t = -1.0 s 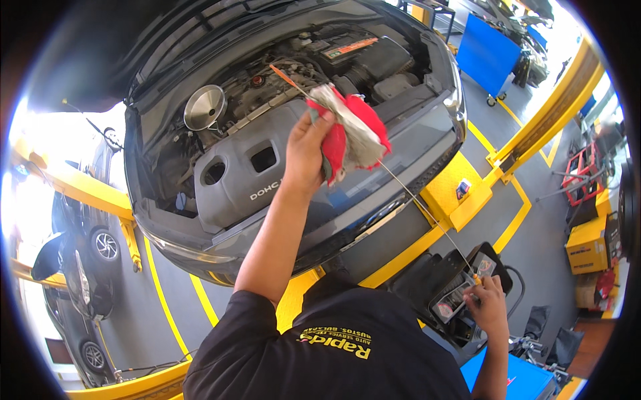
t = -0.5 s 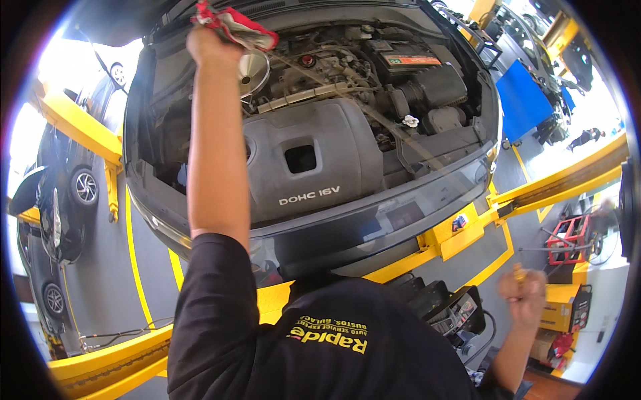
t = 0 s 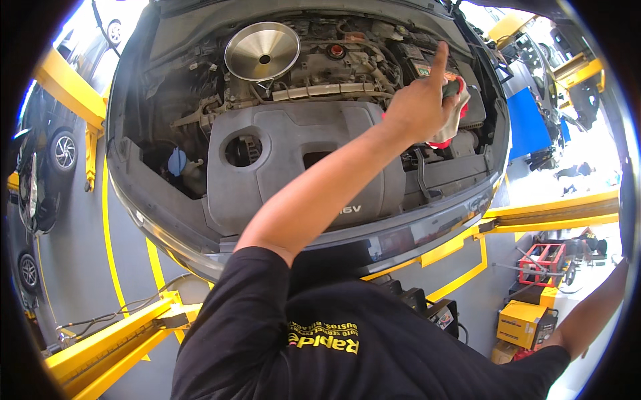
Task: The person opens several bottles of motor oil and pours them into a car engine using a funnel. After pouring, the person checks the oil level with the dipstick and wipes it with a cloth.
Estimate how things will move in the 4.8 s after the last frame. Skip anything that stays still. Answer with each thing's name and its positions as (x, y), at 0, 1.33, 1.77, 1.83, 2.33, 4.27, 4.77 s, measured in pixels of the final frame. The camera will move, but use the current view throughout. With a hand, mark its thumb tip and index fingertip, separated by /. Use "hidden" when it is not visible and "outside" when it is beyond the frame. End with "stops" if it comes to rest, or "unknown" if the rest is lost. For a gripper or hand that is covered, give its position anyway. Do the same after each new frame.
stained red and white cloth: (451, 108) (440, 71) (294, 160) (242, 165) (180, 181) (355, 187) (402, 314)
left hand: (451, 99)/(429, 51) (421, 38)/(398, 28) (289, 148)/(296, 131) (228, 147)/(237, 134) (144, 180)/(156, 157) (282, 140)/(347, 128) (390, 291)/(419, 269)
right hand: (613, 152)/(607, 156) (455, 57)/(467, 61) outside outside (331, 75)/(334, 70) unknown

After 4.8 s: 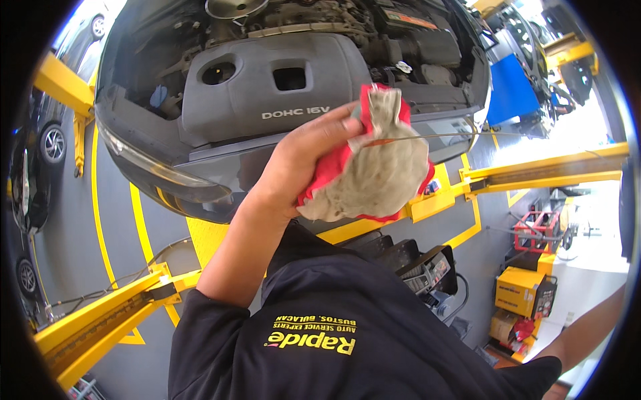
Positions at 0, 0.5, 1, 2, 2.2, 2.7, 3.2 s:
long oil dipstick with orange tip: hidden (434, 254) (411, 329) (407, 299) (409, 304) (426, 337) (403, 342)
stained red and white cloth: (373, 165) (372, 233) (433, 259) (431, 293) (427, 298) (425, 353) (430, 367)
left hand: (345, 114)/(382, 112) (385, 215)/(388, 207) (446, 237)/(447, 249) (442, 287)/(441, 286) (439, 291)/(437, 290) (432, 347)/(432, 348) (433, 365)/(430, 365)

